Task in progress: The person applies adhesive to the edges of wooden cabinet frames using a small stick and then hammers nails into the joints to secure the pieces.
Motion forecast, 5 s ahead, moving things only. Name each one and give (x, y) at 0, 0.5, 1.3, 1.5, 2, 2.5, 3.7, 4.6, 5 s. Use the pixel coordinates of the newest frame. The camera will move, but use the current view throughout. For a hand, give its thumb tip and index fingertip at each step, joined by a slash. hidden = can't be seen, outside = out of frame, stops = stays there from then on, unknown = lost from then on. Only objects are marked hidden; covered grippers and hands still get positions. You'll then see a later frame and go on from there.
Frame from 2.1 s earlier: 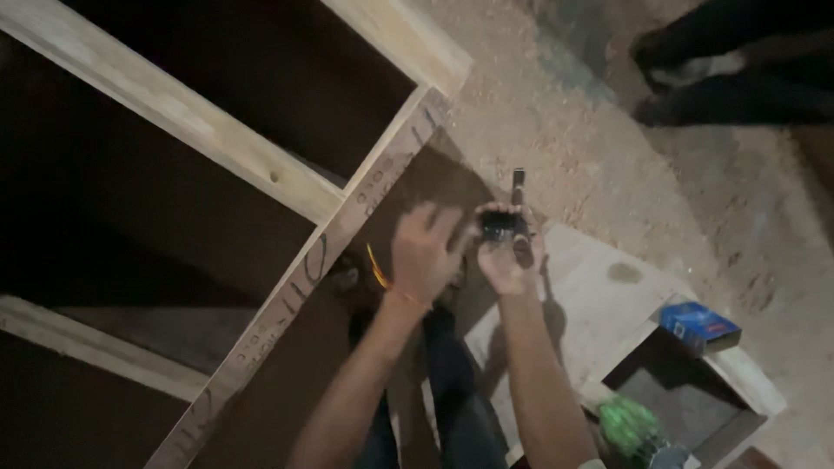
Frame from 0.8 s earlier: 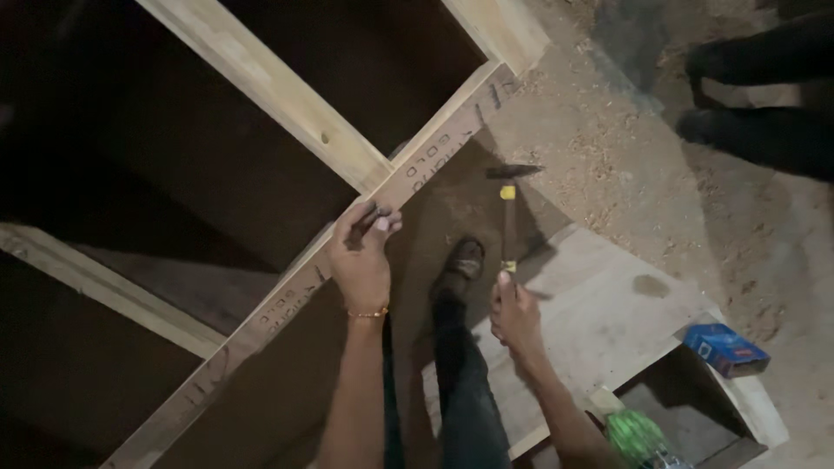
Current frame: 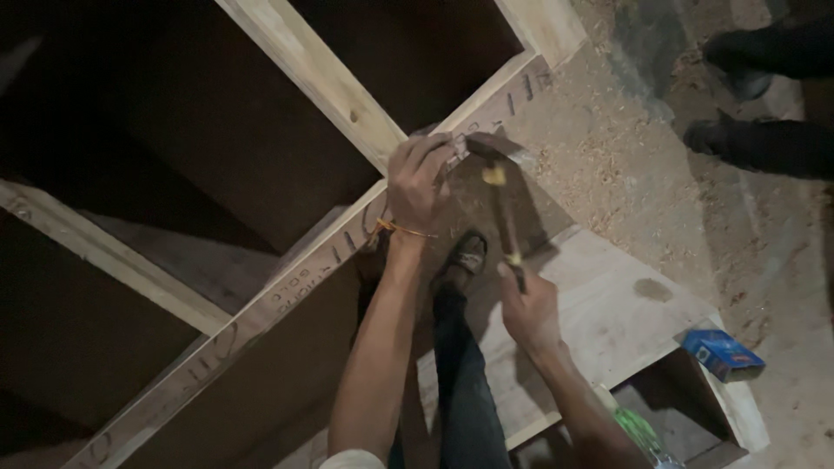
hammer with yellow-taped handle: (500, 205) (493, 206) (543, 221) (540, 215) (564, 183) (560, 135) (677, 250) (584, 121) (555, 199)
left hand: (448, 157)/(450, 147) (441, 159)/(446, 148) (501, 110)/(489, 76) (499, 113)/(489, 78) (488, 119)/(485, 84) (497, 113)/(488, 80) (487, 92)/(483, 65) (494, 74)/(486, 41) (427, 193)/(389, 167)
right hand: (502, 270)/(502, 271) (497, 265)/(500, 272) (534, 273)/(525, 299) (537, 270)/(528, 294) (571, 237)/(551, 263) (590, 187)/(589, 227) (557, 208)/(563, 217) (585, 188)/(583, 216) (558, 250)/(557, 279)

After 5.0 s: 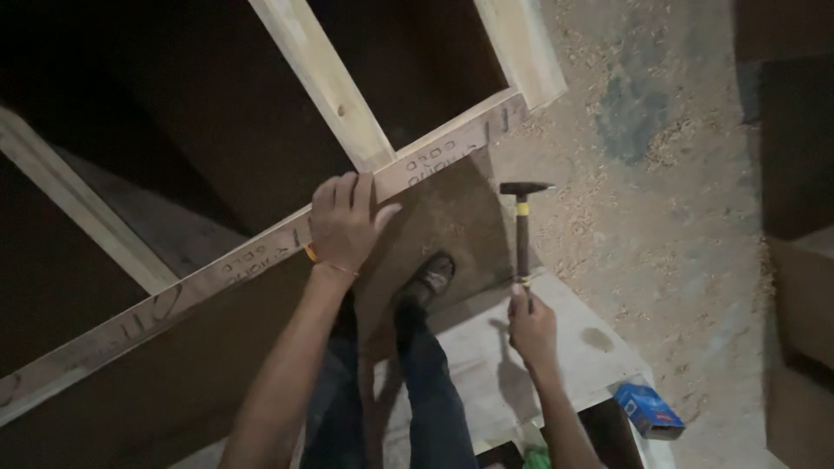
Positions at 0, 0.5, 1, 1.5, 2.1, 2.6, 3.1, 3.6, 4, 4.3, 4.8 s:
hammer with yellow-taped handle: (523, 237) (502, 237) (473, 220) (569, 243) (474, 208) (490, 242) (425, 322) (422, 285) (409, 298) (459, 282) (421, 259)
single small nail: hidden hidden hidden hidden hidden hidden hidden hidden (367, 341) (326, 256) (359, 207)
left hand: (400, 204)/(367, 171) (390, 201)/(369, 176) (405, 191)/(378, 174) (401, 191)/(376, 172) (389, 188)/(372, 153) (389, 192)/(378, 159) (390, 352)/(393, 343) (382, 333)/(377, 319) (373, 341)/(360, 341) (330, 249)/(331, 245) (358, 200)/(359, 201)
right hand: (517, 286)/(511, 315) (496, 293)/(494, 321) (479, 277)/(483, 289) (482, 285)/(488, 293) (495, 268)/(496, 257) (488, 292)/(490, 314) (431, 324)/(418, 326) (423, 300)/(407, 308) (419, 287)/(411, 300) (417, 323)/(407, 341) (413, 320)/(422, 331)

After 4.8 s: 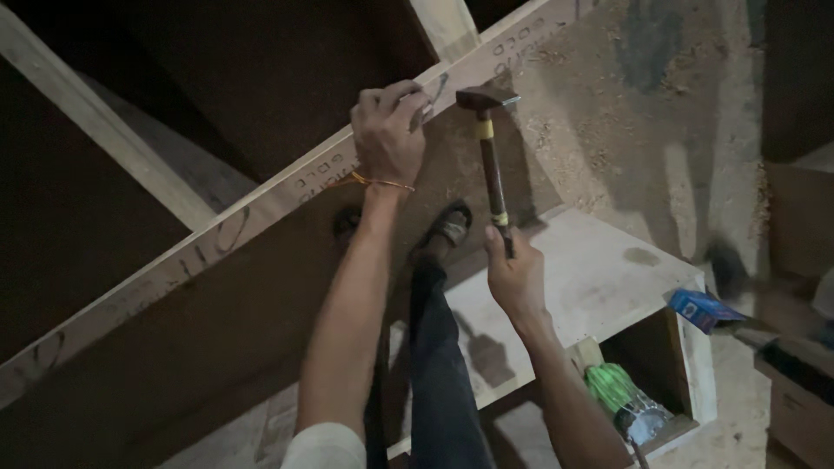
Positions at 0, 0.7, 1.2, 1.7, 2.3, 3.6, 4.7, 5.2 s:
hammer with yellow-taped handle: (491, 165) (534, 185) (498, 195) (453, 209) (454, 201) (498, 167) (438, 204) (431, 200)
bunch of small dark nails: hidden hidden (467, 233) (432, 225) (439, 223) hidden hidden hidden
left hand: (424, 101)/(424, 102) (416, 110)/(420, 99) (465, 232)/(460, 210) (425, 239)/(423, 230) (431, 238)/(431, 219) (327, 191)/(323, 176) (334, 157)/(333, 152) (305, 149)/(305, 131)
right hand: (489, 229)/(493, 244) (500, 220)/(498, 227) (484, 214)/(470, 215) (455, 213)/(436, 214) (459, 196)/(450, 208) (471, 204)/(469, 219) (430, 253)/(438, 257) (435, 257)/(442, 266)

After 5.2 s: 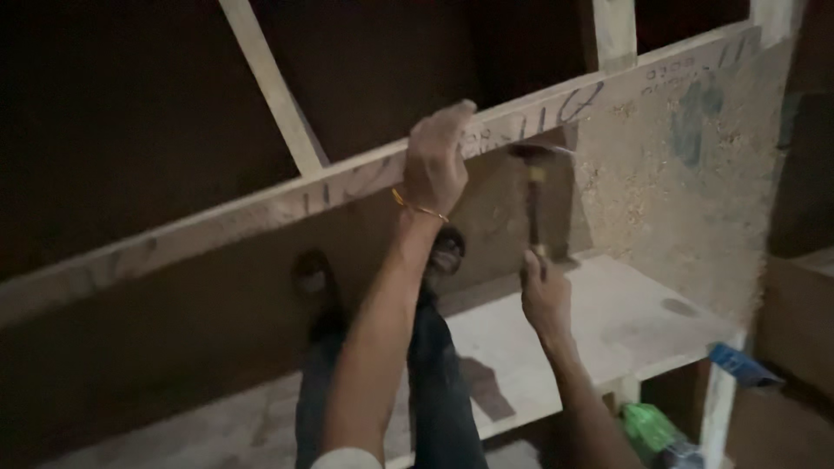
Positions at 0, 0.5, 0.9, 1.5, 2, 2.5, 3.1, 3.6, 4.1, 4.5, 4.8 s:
hammer with yellow-taped handle: (536, 203) (470, 267) (466, 258) (465, 263) (507, 248) (462, 228) (466, 228) (437, 230) (468, 244) (478, 256) (522, 249)
bunch of small dark nails: hidden (445, 273) (442, 272) (430, 293) hidden hidden hidden hidden hidden hidden hidden
single small nail: hidden hidden hidden (401, 293) (361, 209) (396, 278) (385, 175) (384, 179) hidden hidden hidden
left hand: (460, 119)/(472, 100) (436, 286)/(442, 272) (427, 281)/(428, 269) (406, 283)/(404, 284) (357, 209)/(363, 191) (398, 277)/(393, 266) (395, 175)/(379, 146) (395, 177)/(372, 146) (398, 174)/(368, 140) (374, 164)/(338, 134) (364, 200)/(353, 180)
right hand: (529, 258)/(528, 270) (469, 263)/(456, 259) (465, 256)/(452, 262) (454, 267)/(444, 280) (477, 294)/(468, 317) (424, 295)/(427, 297) (456, 291)/(453, 310) (440, 292)/(447, 298) (453, 292)/(462, 299) (461, 297)/(469, 297) (466, 295)/(464, 315)

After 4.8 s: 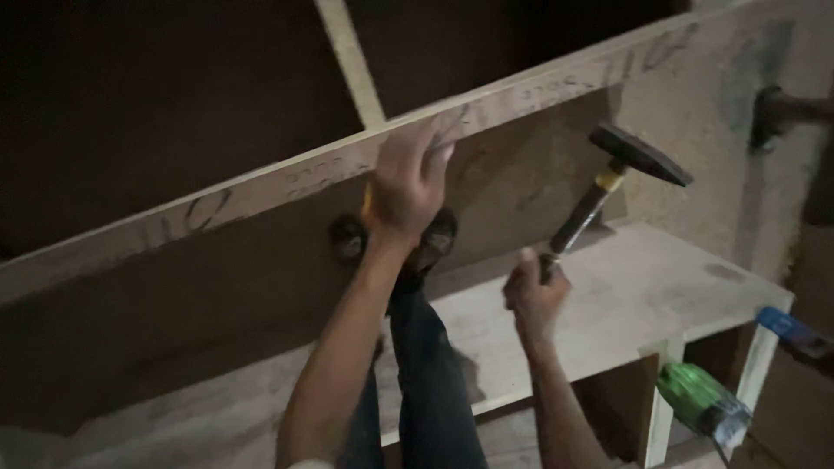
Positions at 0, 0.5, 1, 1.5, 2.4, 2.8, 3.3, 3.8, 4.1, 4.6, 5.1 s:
hammer with yellow-taped handle: (589, 205) (475, 261) (461, 249) (449, 208) (524, 248) (460, 211) (359, 301) (345, 283) (371, 254) (336, 244) (352, 260)
bunch of small dark nails: hidden hidden (429, 278) hidden hidden hidden (335, 319) hidden hidden hidden hidden
left hand: (442, 149)/(434, 127) (437, 287)/(431, 279) (402, 287)/(408, 276) (348, 160)/(350, 155) (340, 154)/(341, 140) (341, 216)/(332, 202) (322, 337)/(316, 328) (177, 321)/(170, 314) (208, 221)/(200, 211) (253, 193)/(252, 188) (254, 197)/(257, 188)
right hand: (528, 251)/(524, 273) (459, 264)/(448, 266) (458, 242)/(449, 257) (447, 273)/(447, 293) (483, 271)/(480, 290) (433, 267)/(438, 283) (360, 289)/(350, 306) (324, 302)/(316, 317) (367, 307)/(361, 333) (336, 307)/(348, 313) (349, 308)/(361, 309)

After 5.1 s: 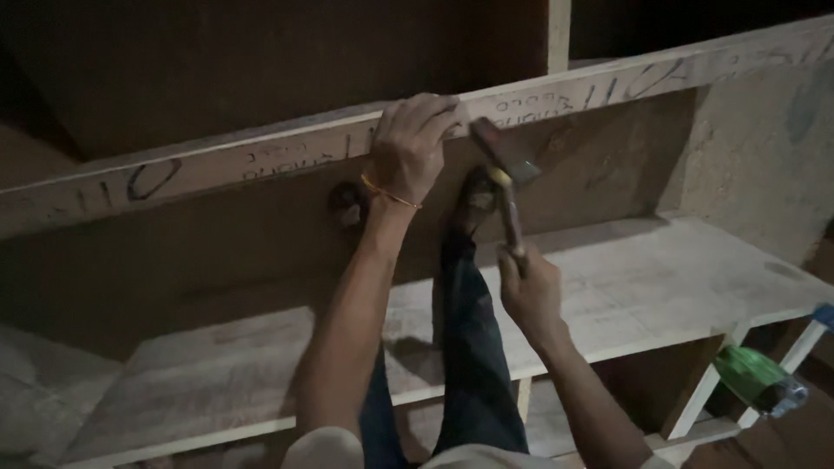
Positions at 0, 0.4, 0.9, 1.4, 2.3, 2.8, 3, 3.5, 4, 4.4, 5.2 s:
hammer with yellow-taped handle: (507, 202) (495, 182) (509, 220) (489, 222) (422, 196) (471, 197) (429, 184) (426, 234) (363, 284) (370, 264) (310, 219)
bunch of small dark nails: hidden hidden hidden hidden hidden hidden hidden (388, 289) (352, 290) hidden hidden
left hand: (452, 121)/(454, 113) (430, 109)/(448, 89) (444, 277)/(446, 263) (339, 241)/(340, 242) (341, 134)/(343, 131) (333, 138)/(340, 133) (310, 138)/(319, 112) (359, 290)/(347, 283) (302, 322)/(307, 308) (211, 283)/(207, 289) (214, 155)/(209, 152)
right hand: (501, 247)/(505, 251) (502, 239)/(508, 244) (505, 241)/(507, 269) (461, 251)/(455, 282) (429, 259)/(436, 258) (461, 257)/(466, 259) (454, 244)/(463, 249) (408, 273)/(391, 272) (366, 268)/(358, 276) (354, 279)/(350, 295) (324, 276)/(336, 273)

